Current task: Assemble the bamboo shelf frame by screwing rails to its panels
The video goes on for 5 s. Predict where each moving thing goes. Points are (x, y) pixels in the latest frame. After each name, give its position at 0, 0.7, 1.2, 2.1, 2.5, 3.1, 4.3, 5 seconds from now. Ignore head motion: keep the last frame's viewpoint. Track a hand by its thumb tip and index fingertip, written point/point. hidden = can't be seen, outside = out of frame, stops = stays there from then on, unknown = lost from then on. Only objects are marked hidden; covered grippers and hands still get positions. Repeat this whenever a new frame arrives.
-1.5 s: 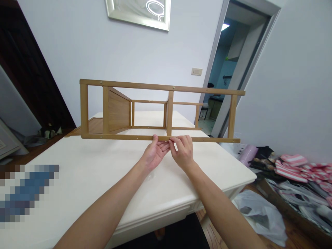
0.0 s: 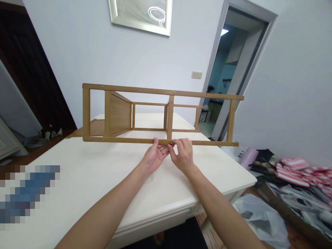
bamboo shelf frame: (169, 118) (169, 118) (169, 118) (168, 118) (168, 119) (168, 120) (168, 120) (163, 127)
left hand: (156, 137)/(168, 140) (156, 137)/(168, 141) (156, 137)/(168, 141) (156, 137)/(167, 141) (156, 138)/(167, 142) (156, 139)/(167, 142) (157, 139)/(167, 143) (155, 147)/(162, 148)
right hand: (171, 145)/(172, 142) (172, 145)/(171, 142) (171, 145)/(171, 142) (170, 145)/(171, 144) (170, 145)/(170, 145) (170, 146)/(170, 147) (172, 146)/(170, 149) (165, 152)/(166, 150)

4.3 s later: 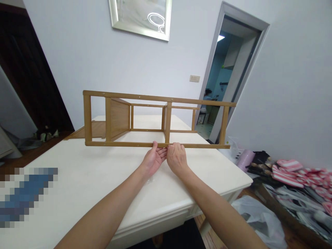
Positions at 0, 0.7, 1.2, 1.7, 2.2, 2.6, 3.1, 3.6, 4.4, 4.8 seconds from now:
bamboo shelf frame: (167, 122) (160, 130) (161, 131) (163, 131) stops
left hand: (156, 141)/(166, 145) (154, 149)/(161, 150) (156, 148)/(164, 152) (155, 147)/(157, 155) (145, 165)/(137, 170) (145, 168)/(141, 172) (144, 167)/(141, 172) (143, 167)/(137, 172) (140, 171)/(137, 175) (140, 173)/(138, 176)
right hand: (171, 148)/(168, 151) (164, 154)/(165, 152) (167, 153)/(166, 154) stops

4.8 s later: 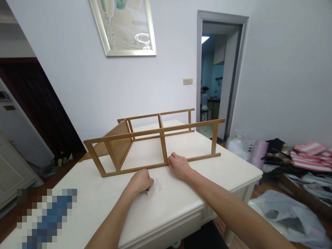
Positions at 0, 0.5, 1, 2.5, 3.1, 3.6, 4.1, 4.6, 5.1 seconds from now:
small metal hex key: (149, 188) (148, 180) (148, 171) (166, 136) stops
left hand: (148, 182)/(147, 186) (147, 179)/(143, 181) (150, 165)/(147, 170) (165, 134)/(161, 132) (165, 134)/(162, 132) (165, 134)/(162, 133) (164, 135)/(163, 131) (162, 137)/(163, 132) (162, 137)/(163, 132)
right hand: (170, 160)/(170, 161) (170, 161)/(169, 161) (166, 161)/(164, 160) (171, 142)/(168, 135) (170, 142)/(166, 136) (171, 140)/(165, 136) (171, 140)/(166, 135) (171, 146)/(165, 139) (172, 142)/(165, 137)

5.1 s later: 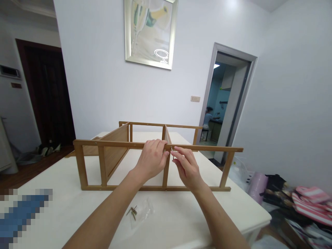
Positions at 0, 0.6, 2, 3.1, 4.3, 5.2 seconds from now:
right hand: (177, 160)/(171, 152) (175, 149)/(175, 151) (173, 156)/(177, 160) (176, 158)/(171, 152) stops

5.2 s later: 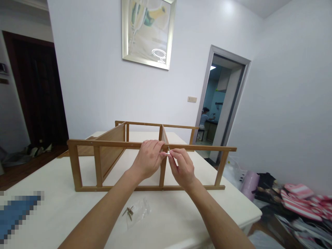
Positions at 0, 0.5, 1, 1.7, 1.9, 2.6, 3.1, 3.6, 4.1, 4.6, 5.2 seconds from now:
bamboo shelf frame: (163, 156) (163, 156) (163, 156) (163, 157) (162, 151) (160, 147) (160, 148) (162, 149) (162, 148) (165, 150) (165, 150)
small metal hex key: (169, 151) (169, 150) (167, 158) (168, 176) (170, 173) hidden hidden (166, 175) (167, 182) (170, 185) (170, 185)
left hand: (165, 151)/(165, 145) (165, 150)/(165, 146) (161, 166)/(162, 160) (158, 184)/(156, 185) (158, 176)/(155, 179) (153, 173)/(154, 172) (164, 180)/(160, 185) (154, 168)/(160, 170) (155, 169)/(161, 172) (164, 181)/(166, 178) (168, 188)/(168, 181)
right hand: (170, 157)/(168, 154) (170, 157)/(168, 154) (170, 160)/(167, 157) (172, 173)/(171, 175) (172, 173)/(171, 174) (167, 179)/(164, 180) (168, 180)/(165, 182) (170, 176)/(167, 177) (171, 188)/(167, 185) (174, 192)/(170, 189) (175, 191)/(170, 187)

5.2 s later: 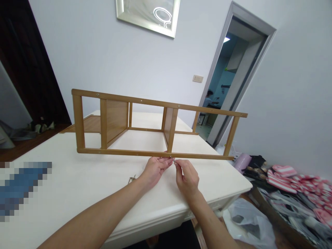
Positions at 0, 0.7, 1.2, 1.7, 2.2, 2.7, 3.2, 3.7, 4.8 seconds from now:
left hand: (171, 163)/(171, 157) (174, 164)/(171, 156) (173, 164)/(170, 156) (173, 165)/(171, 158) (174, 164)/(173, 159) (173, 165)/(172, 159) (174, 163)/(174, 160) (173, 161)/(173, 161) (154, 146)/(166, 152)

